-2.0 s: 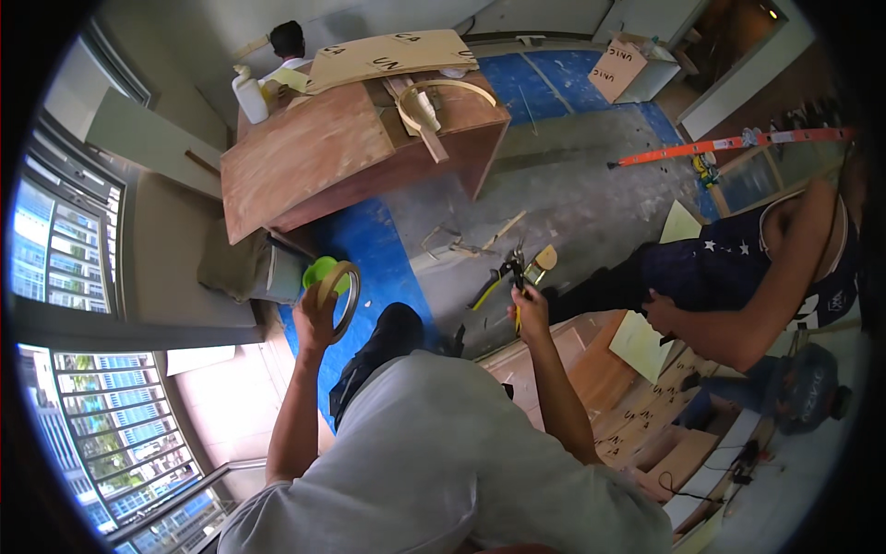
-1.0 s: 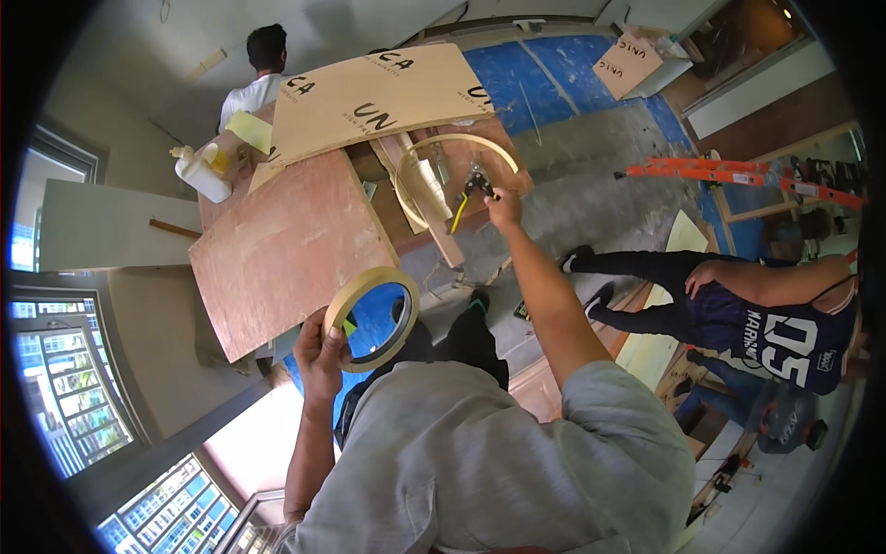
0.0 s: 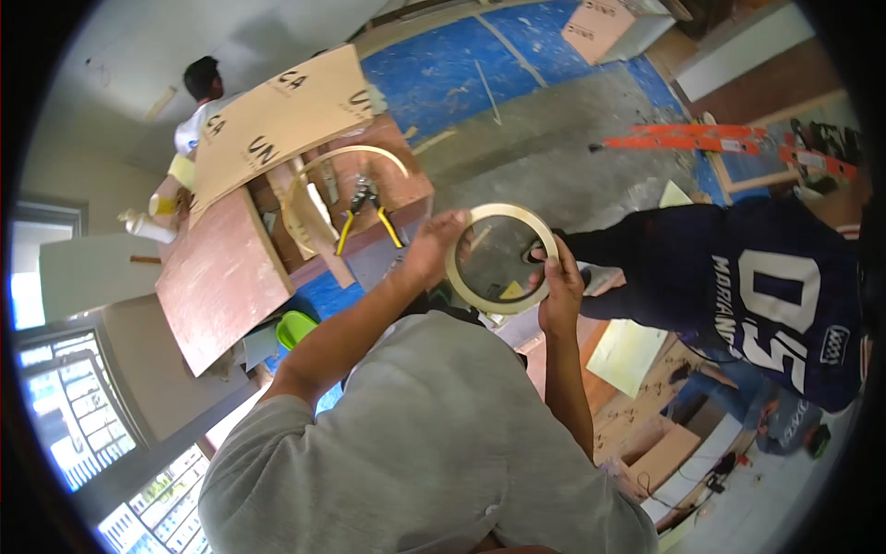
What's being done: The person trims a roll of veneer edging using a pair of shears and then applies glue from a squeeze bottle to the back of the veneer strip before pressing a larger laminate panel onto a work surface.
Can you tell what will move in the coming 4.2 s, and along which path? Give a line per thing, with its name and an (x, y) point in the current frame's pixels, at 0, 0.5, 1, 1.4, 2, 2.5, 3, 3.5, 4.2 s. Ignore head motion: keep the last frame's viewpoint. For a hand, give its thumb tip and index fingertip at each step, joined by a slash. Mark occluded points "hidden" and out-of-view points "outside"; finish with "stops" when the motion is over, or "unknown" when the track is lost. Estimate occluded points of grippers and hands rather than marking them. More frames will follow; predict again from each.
roll of veneer edging: (501, 258) (512, 157) (491, 107) (462, 84) (443, 73) (458, 118) (417, 178) (409, 173) (404, 156)
left hand: (459, 213)/(471, 225) (454, 139)/(474, 144) (462, 126)/(479, 140) (469, 97)/(453, 85) (453, 71)/(457, 72) (449, 88)/(445, 95) (407, 148)/(402, 155) (383, 146)/(391, 153) (386, 140)/(398, 145)
right hand: (550, 258)/(551, 236) (547, 205)/(550, 175) (511, 90)/(496, 91) (474, 80)/(473, 84) (439, 61)/(440, 63) (388, 39)/(390, 39) (356, 66)/(357, 65) stops

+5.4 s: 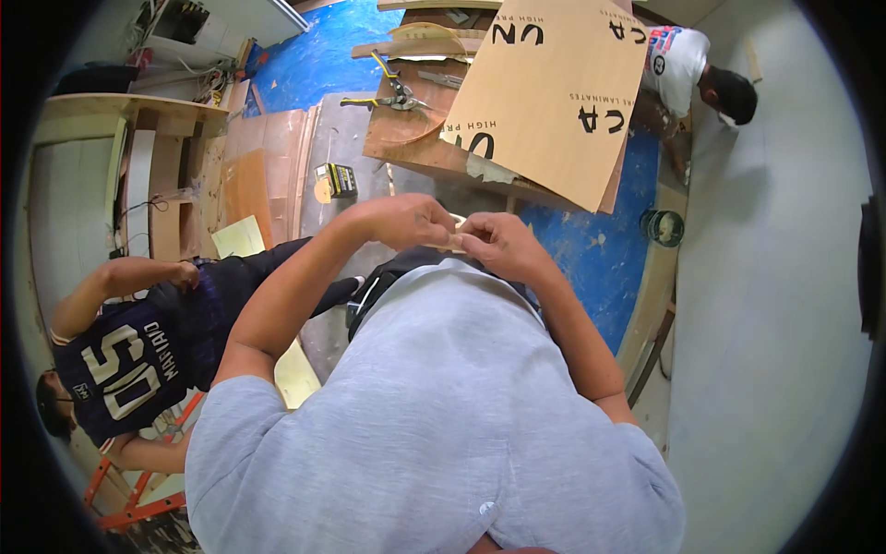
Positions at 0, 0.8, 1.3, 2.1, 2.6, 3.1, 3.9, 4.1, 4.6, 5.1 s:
roll of veneer edging: (454, 235) (401, 155) (385, 156) (407, 179) (452, 228) (551, 288) (562, 328) (563, 326) (559, 320) (555, 316)
yellow-handled shears: (392, 94) (392, 94) (392, 94) (392, 94) (370, 100) (449, 275) (499, 326) (498, 339) (494, 329) (491, 330)
left hand: (452, 244)/(440, 249) (369, 158)/(411, 135) (370, 157)/(417, 121) (366, 105)/(404, 80) (344, 121)/(378, 100) (387, 288)/(433, 285) (442, 341)/(482, 326) (439, 353)/(478, 339) (433, 342)/(486, 327) (436, 342)/(473, 333)
right hand: (462, 242)/(464, 243) (408, 159)/(414, 169) (397, 150)/(398, 164) (425, 208)/(413, 213) (470, 248)/(458, 247) (555, 309)/(551, 306) (566, 350)/(564, 348) (562, 352)/(561, 347) (560, 344)/(559, 341) (558, 342)/(554, 342)

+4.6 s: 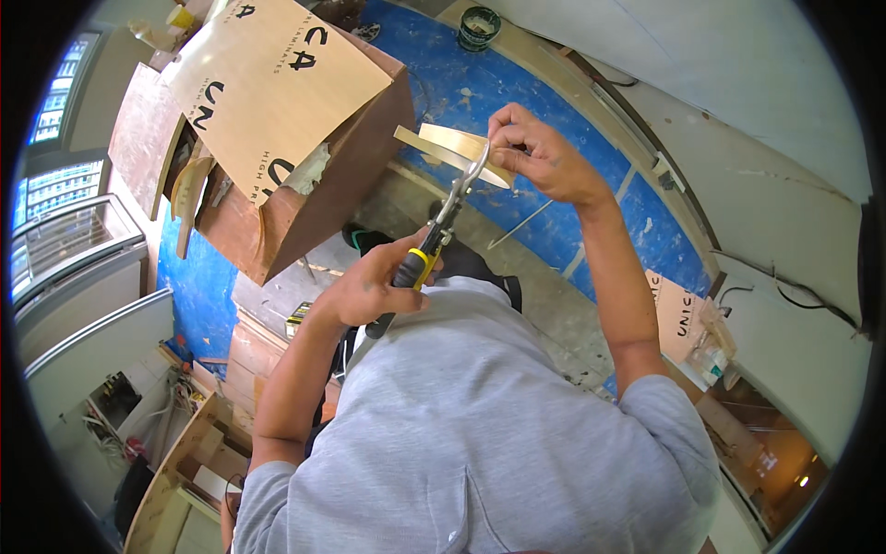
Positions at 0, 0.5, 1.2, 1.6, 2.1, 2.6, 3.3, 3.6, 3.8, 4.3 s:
roll of veneer edging: (464, 151) (458, 154) (462, 152) (442, 156) (368, 224) (225, 279) (185, 220) (202, 173) (203, 155) (200, 154)
yellow-handled shears: (438, 231) (436, 235) (332, 227) (241, 241) (237, 218) (227, 227) stops
cut veneer strip: hidden hidden (448, 166) (439, 163) (369, 226) (237, 290) (289, 234) (321, 223) (321, 256) (250, 280)
left hand: (420, 307)/(442, 240) (424, 304)/(441, 257) (310, 313)/(346, 247) (265, 262)/(232, 248) (263, 247)/(221, 218) (273, 284)/(241, 215) (173, 241)/(178, 245) (187, 193)/(192, 195) (185, 175)/(191, 175) (198, 173)/(216, 172)
right hand: (493, 159)/(493, 161) (490, 162)/(495, 167) (491, 155)/(494, 161) (462, 165)/(464, 166) (428, 220)/(432, 216) (231, 275)/(253, 265) (301, 85)/(298, 108) (348, 109)/(338, 122) (356, 124)/(346, 140) (260, 172)/(258, 187)

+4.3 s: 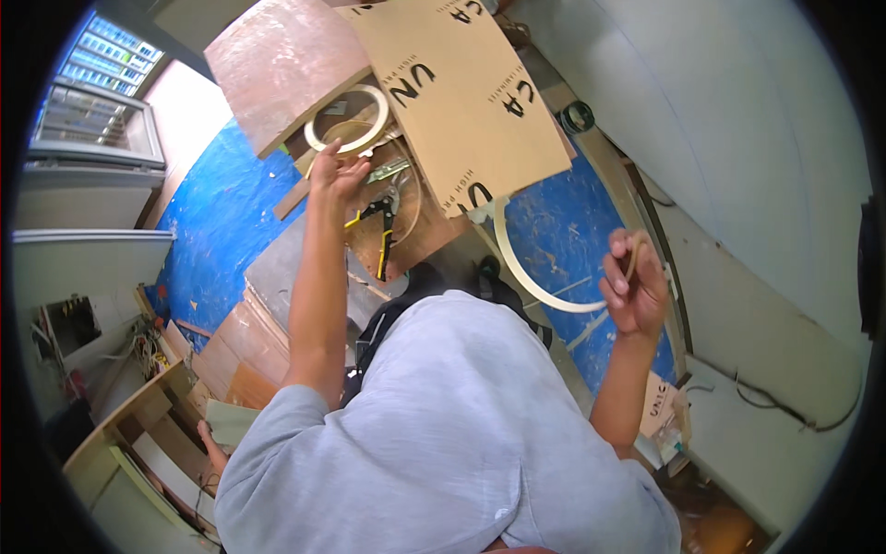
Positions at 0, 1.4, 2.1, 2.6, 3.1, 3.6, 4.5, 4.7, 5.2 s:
cut veneer strip: (551, 301) (490, 231) (616, 235) (633, 200) (680, 147) (675, 97) (632, 69) (615, 65) (552, 10)
left hand: (338, 139)/(353, 149) (422, 183)/(428, 175) (551, 222)/(544, 220) (636, 193)/(630, 181) (677, 150)/(671, 164) (663, 118)/(662, 123) (632, 107)/(631, 109) (619, 113)/(618, 116) (575, 45)/(576, 50)
right hand: (651, 247)/(630, 248) (535, 271)/(540, 242) (665, 248)/(662, 241) (682, 216)/(677, 213) (689, 149)/(681, 136) (697, 69)/(683, 63) (627, 25)/(613, 20) (611, 22)/(595, 22) outside

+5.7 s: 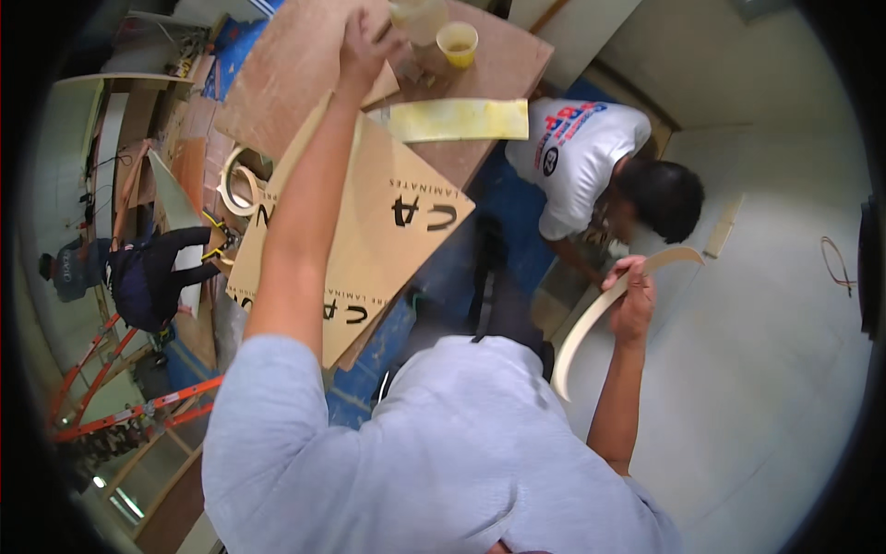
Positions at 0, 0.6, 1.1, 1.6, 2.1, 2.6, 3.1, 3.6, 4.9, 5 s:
cut veneer strip: (606, 298) (598, 309) (595, 279) (447, 291) (370, 369) (324, 389) (288, 378) (268, 385) (281, 387) (284, 385)
white glue squeeze bottle: (418, 18) (324, 33) (220, 72) (322, 378) (332, 436) (327, 450) (283, 439) (267, 416) (250, 398) (251, 397)
left hand: (399, 34)/(368, 12) (408, 12)/(401, 1) (199, 91)/(230, 54) (302, 404)/(332, 350) (320, 455)/(332, 426) (324, 460)/(331, 443) (284, 448)/(284, 435) (268, 424)/(263, 416) (248, 406)/(244, 399) (249, 405)/(246, 399)
right hand: (642, 264)/(622, 264) (627, 272)/(606, 273) (611, 227)/(577, 237) (395, 256)/(395, 275) (353, 363)/(359, 372) (315, 382)/(322, 391) (276, 371)/(283, 380) (249, 375)/(258, 380) (261, 369)/(267, 377) (264, 368)/(269, 376)

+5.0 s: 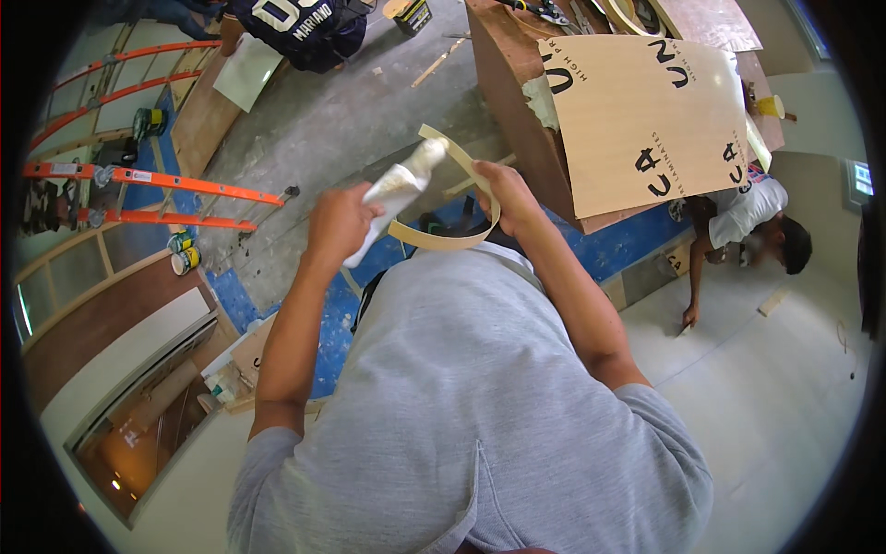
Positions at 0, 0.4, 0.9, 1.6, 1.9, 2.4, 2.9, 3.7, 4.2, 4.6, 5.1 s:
cut veneer strip: (493, 206) (491, 157) (472, 195) (460, 199) (460, 197) (452, 197) (446, 204) (392, 154) (479, 147) (488, 173) (518, 169)
white glue squeeze bottle: (390, 198) (401, 231) (390, 210) (406, 199) (414, 174) (403, 166) (399, 163) (304, 127) (277, 140) (275, 146) (302, 144)
left hand: (378, 208)/(373, 197) (393, 235)/(402, 219) (379, 250)/(394, 215) (389, 228)/(403, 207) (436, 239)/(365, 168) (392, 217)/(357, 163) (382, 223)/(354, 153) (312, 150)/(308, 117) (259, 167)/(274, 140) (270, 168)/(272, 140) (320, 161)/(276, 128)
right hand: (477, 165)/(469, 181) (502, 159)/(485, 163) (449, 165)/(436, 163) (438, 175)/(451, 197) (437, 166)/(448, 189) (423, 168)/(428, 180) (416, 163)/(418, 176) (354, 96)/(363, 131) (463, 120)/(458, 142) (466, 141)/(447, 150) (463, 148)/(449, 146)

